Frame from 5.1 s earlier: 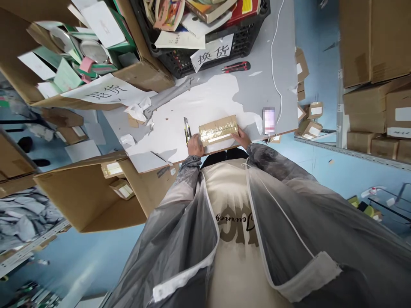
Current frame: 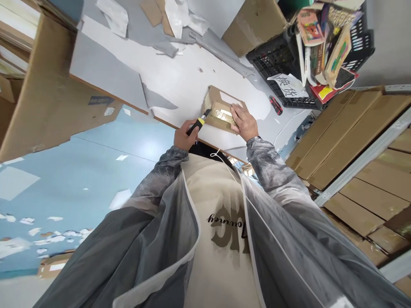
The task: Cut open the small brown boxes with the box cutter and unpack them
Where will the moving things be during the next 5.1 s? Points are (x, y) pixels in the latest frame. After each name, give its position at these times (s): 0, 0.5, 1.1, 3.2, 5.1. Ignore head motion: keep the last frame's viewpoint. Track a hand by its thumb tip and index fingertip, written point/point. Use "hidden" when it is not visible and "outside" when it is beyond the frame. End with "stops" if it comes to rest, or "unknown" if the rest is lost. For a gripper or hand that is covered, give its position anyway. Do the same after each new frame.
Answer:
small brown cardboard box: (224, 110) (223, 112) (221, 113) (226, 129) (245, 133)
yellow and black box cutter: (200, 125) (198, 125) (176, 94) (179, 99) (179, 99)
right hand: (229, 123)/(226, 108) (238, 106)/(235, 111) (237, 112)/(233, 117) unknown

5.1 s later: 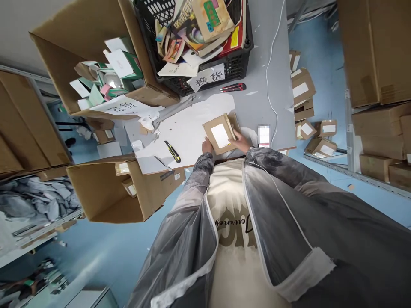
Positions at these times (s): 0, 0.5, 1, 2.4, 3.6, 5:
small brown cardboard box: (222, 133) (216, 135) (223, 129) (218, 107) (219, 103) (219, 103)
small colorful book with teal back: hidden hidden hidden (183, 132) (195, 144) (246, 145)
translucent white wrapping bag: hidden (218, 132) hidden (192, 127) (216, 142) (216, 142)
right hand: (224, 138)/(228, 127) (217, 148)/(211, 146) (221, 150)/(221, 149) (224, 127)/(220, 116) (223, 133)/(232, 133) (236, 158)/(238, 131)

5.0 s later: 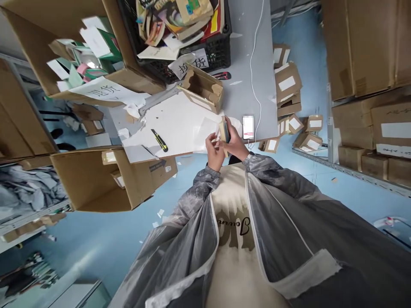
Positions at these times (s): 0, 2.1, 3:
small colorful book with teal back: (224, 130) (174, 138) (150, 11)
left hand: (224, 137)/(219, 132) (169, 131)/(183, 132) unknown
right hand: (211, 141)/(217, 117) (153, 134)/(170, 127) (210, 92)/(215, 94)

